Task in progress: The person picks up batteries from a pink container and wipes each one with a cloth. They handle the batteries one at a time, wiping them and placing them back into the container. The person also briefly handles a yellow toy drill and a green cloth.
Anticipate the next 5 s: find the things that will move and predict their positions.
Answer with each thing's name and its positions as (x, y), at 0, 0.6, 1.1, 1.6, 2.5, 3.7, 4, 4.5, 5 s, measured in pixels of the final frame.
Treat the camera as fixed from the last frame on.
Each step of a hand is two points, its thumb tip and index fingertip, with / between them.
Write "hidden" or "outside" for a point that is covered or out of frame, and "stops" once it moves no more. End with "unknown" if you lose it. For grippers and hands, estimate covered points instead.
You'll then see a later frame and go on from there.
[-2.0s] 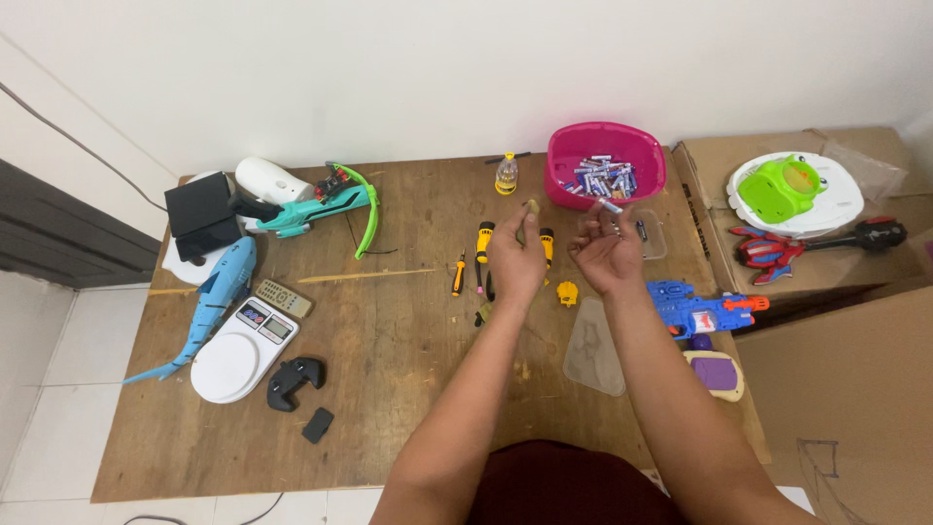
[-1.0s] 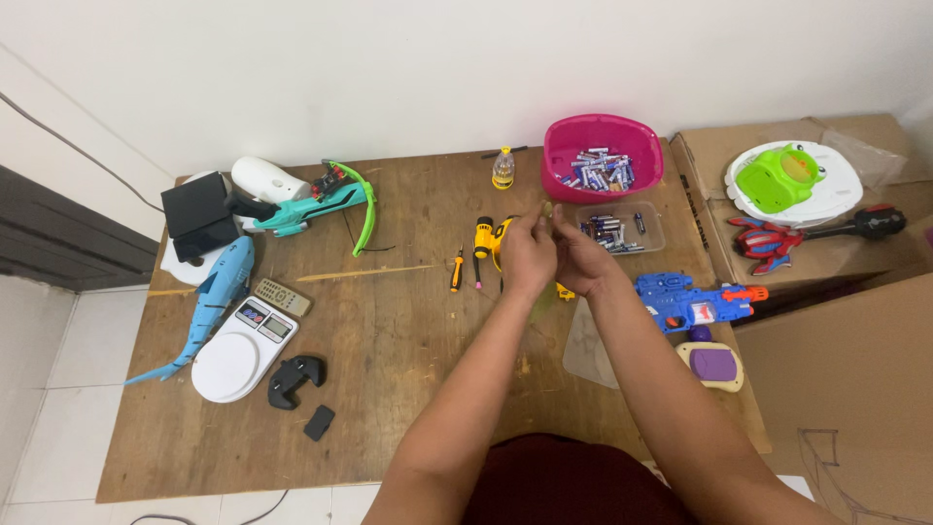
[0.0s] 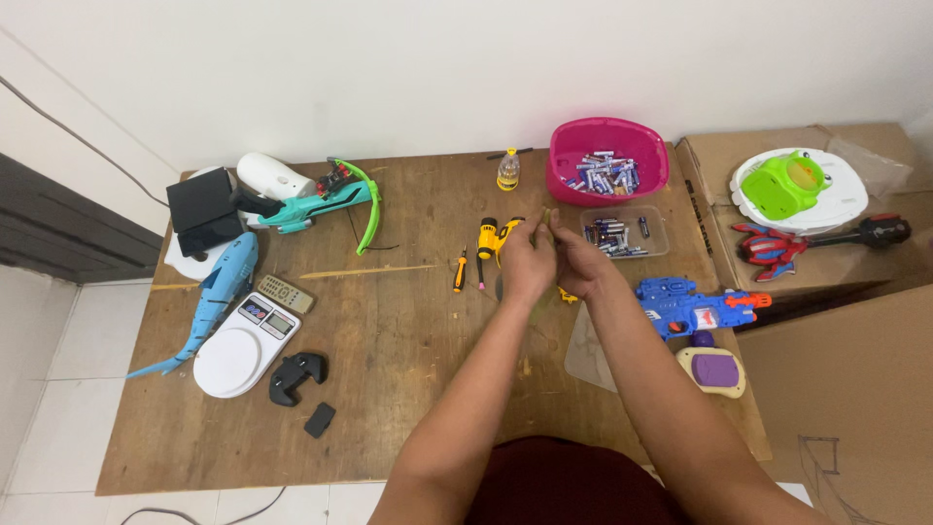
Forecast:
green and grey cloth: (547, 219) (538, 286) (544, 286) (536, 294) (535, 236) (503, 283) (510, 284) (510, 292) (508, 294)
left hand: (542, 226)/(539, 212) (534, 226)/(532, 210) (538, 229)/(534, 217) (551, 239)/(537, 221) (547, 226)/(537, 206) (563, 222)/(558, 198) (568, 214)/(563, 194) (556, 218)/(552, 203) (557, 221)/(553, 208)
right hand: (555, 214)/(532, 222) (553, 210)/(532, 217) (551, 218)/(536, 221) (551, 220)/(541, 227) (557, 215)/(535, 220) (574, 220)/(548, 216) stops

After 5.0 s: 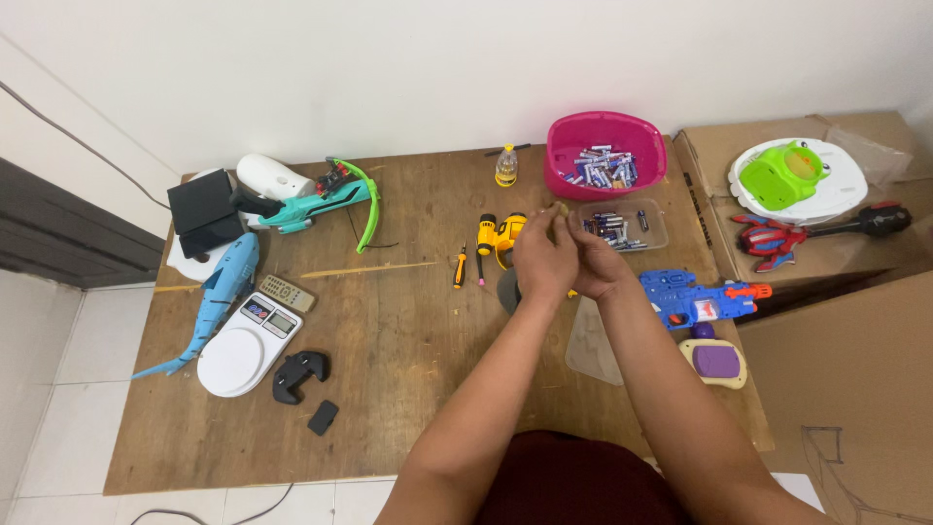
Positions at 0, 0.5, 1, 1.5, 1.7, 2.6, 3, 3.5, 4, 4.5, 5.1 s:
green and grey cloth: (510, 289) (507, 285) (504, 286) (506, 290) (504, 286) (508, 292) (536, 288) (518, 286) (524, 297) (551, 299) (573, 305)
white and blue battery: (564, 211) (563, 210) (561, 210) (545, 207) (546, 206) (548, 208) (549, 209) (544, 213) (536, 224) (549, 226) (566, 227)
left hand: (558, 215)/(555, 202) (557, 214)/(552, 200) (550, 214)/(548, 200) (552, 217)/(547, 195) (552, 218)/(548, 197) (547, 214)/(545, 195) (527, 215)/(520, 196) (515, 220)/(507, 210) (520, 219)/(515, 211) (540, 219)/(533, 215) (563, 227)/(556, 225)
right hand: (575, 216)/(546, 218) (572, 212)/(543, 215) (572, 213)/(544, 215) (565, 210)/(533, 214) (567, 210)/(536, 212) (563, 213)/(536, 213) (567, 214)/(533, 216) (558, 224)/(541, 205) (549, 230)/(526, 219) (562, 227)/(541, 227) (577, 232)/(562, 227)

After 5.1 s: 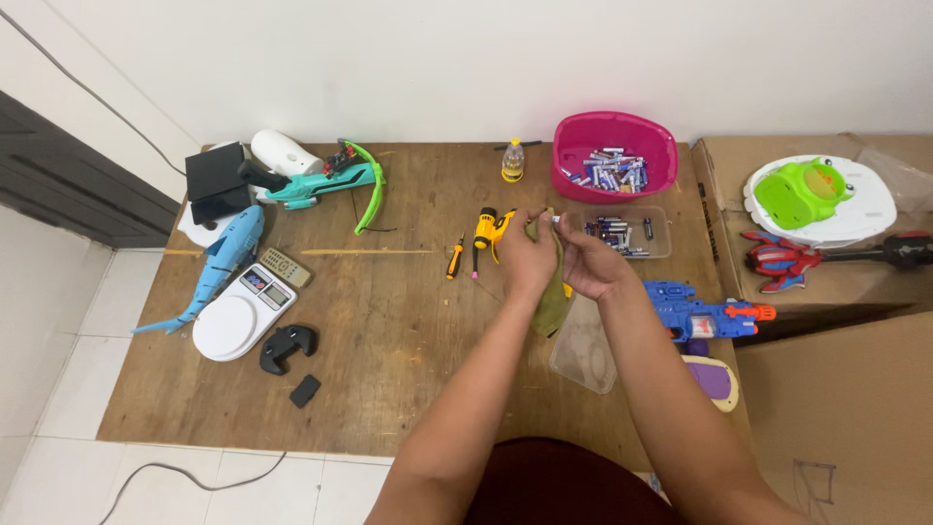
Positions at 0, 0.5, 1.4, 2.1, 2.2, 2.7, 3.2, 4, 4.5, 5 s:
green and grey cloth: (551, 296) (554, 294) (561, 286) (559, 281) (560, 281) (557, 283) (561, 291) (561, 280) (558, 279) (553, 275)
white and blue battery: (555, 219) (558, 215) (566, 212) (567, 219) (568, 216) (564, 218) (563, 223) (564, 228) (563, 233) (575, 221)
left hand: (548, 217)/(543, 215) (552, 215)/(547, 214) (559, 210)/(550, 203) (560, 211)/(554, 213) (561, 212)/(560, 212) (552, 217)/(550, 219) (555, 221)/(550, 222) (553, 226)/(552, 227) (551, 229)/(552, 231) (536, 221)/(539, 216)
right hand: (566, 224)/(552, 218) (566, 222)/(551, 219) (575, 213)/(571, 207) (575, 216)/(574, 212) (577, 214)/(577, 211) (572, 224)/(570, 209) (574, 211)/(565, 224) (568, 219)/(568, 232) (571, 218)/(570, 239) (588, 211)/(580, 221)

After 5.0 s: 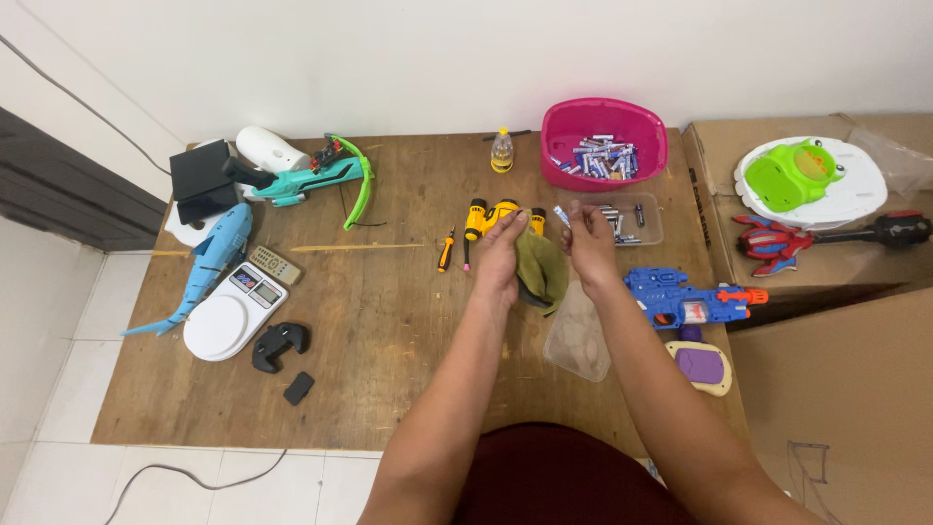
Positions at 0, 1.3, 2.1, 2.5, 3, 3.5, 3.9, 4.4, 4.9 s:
green and grey cloth: (541, 271) (534, 293) (539, 292) (540, 291) (545, 277) (544, 279) (540, 282) stops
white and blue battery: (561, 216) (546, 213) (543, 220) (542, 219) (544, 215) (545, 210) (547, 218) (546, 223) (532, 230)
left hand: (522, 217)/(525, 212) (537, 208)/(532, 202) (532, 209)/(526, 207) (533, 212)/(528, 208) (538, 206)/(534, 204) (540, 206)/(535, 203) (535, 210)/(531, 208) (535, 213)/(534, 224) (522, 222)/(531, 232)
right hand: (575, 205)/(566, 215) (563, 200)/(543, 223) (552, 213)/(533, 222) (549, 209)/(541, 228) (557, 203)/(540, 219) (558, 201)/(542, 223) (559, 209)/(551, 228) (552, 230)/(550, 221) (541, 236)/(534, 224)

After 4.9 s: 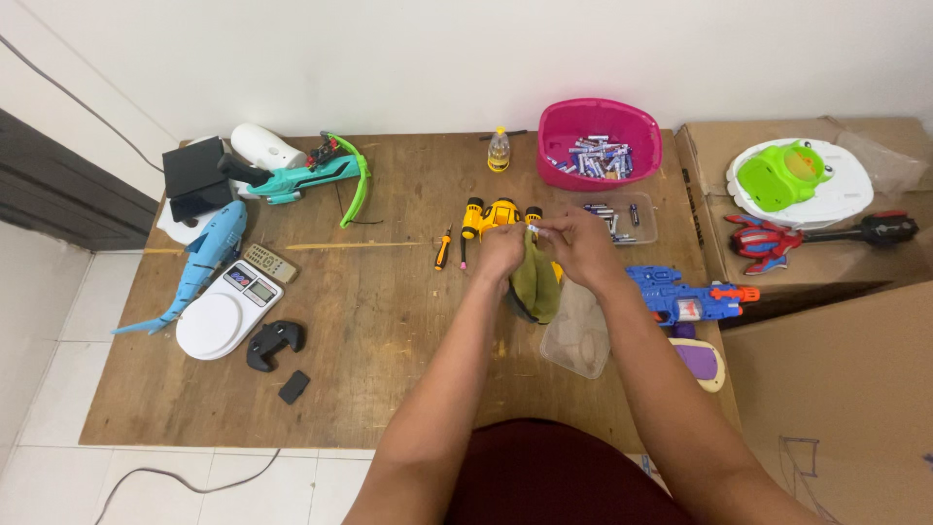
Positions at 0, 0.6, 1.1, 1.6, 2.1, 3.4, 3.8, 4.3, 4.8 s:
green and grey cloth: (534, 281) (529, 281) (532, 278) (536, 274) (549, 269) (444, 305) stops
white and blue battery: (534, 229) (533, 228) (537, 231) (543, 211) (562, 209) (561, 244) (524, 271) stops
left hand: (522, 222)/(532, 233) (534, 226)/(528, 231) (523, 220)/(532, 229) (517, 219)/(528, 223) (552, 218)/(552, 209) (463, 277)/(448, 271) (502, 284)/(495, 266) (516, 281)/(511, 271) (520, 280)/(515, 271)
right hand: (543, 235)/(536, 224) (541, 237)/(537, 228) (541, 237)/(537, 230) (547, 218)/(543, 203) (568, 211)/(569, 202) (565, 244)/(569, 238) (541, 270)/(545, 266) (537, 271)/(542, 273) (533, 271)/(541, 272)

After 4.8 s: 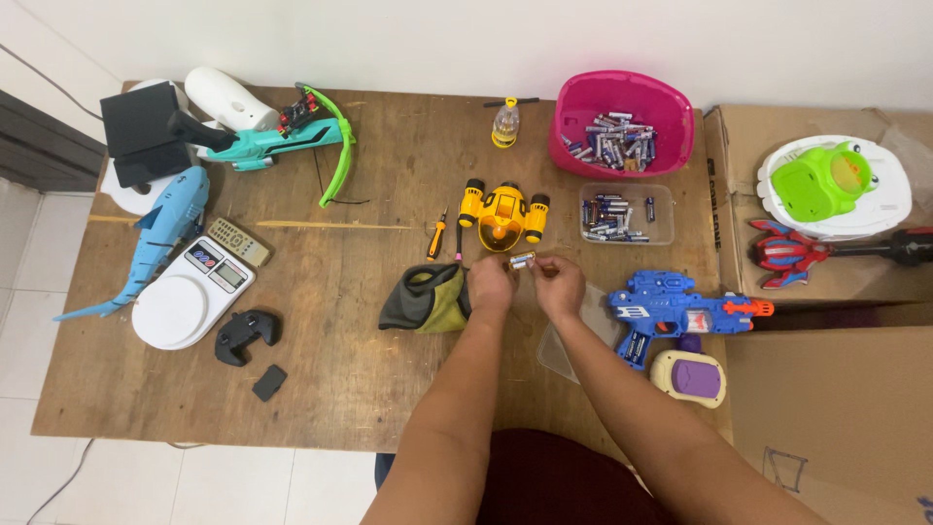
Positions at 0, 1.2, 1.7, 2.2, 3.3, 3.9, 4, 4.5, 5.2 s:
left hand: (515, 273)/(510, 261) (513, 269)/(509, 262) (512, 261)/(510, 257) (596, 177)/(598, 170) (598, 115)/(589, 123) (594, 123)/(593, 117) (590, 123)/(594, 115) (589, 130)/(589, 138) (599, 121)/(601, 124)
right hand: (530, 263)/(538, 264) (521, 286)/(531, 266) (531, 278)/(537, 251) (624, 177)/(628, 169) (599, 140)/(603, 130) (609, 127)/(608, 126) (612, 131)/(607, 128) (594, 133)/(599, 131) (612, 111)/(611, 108)

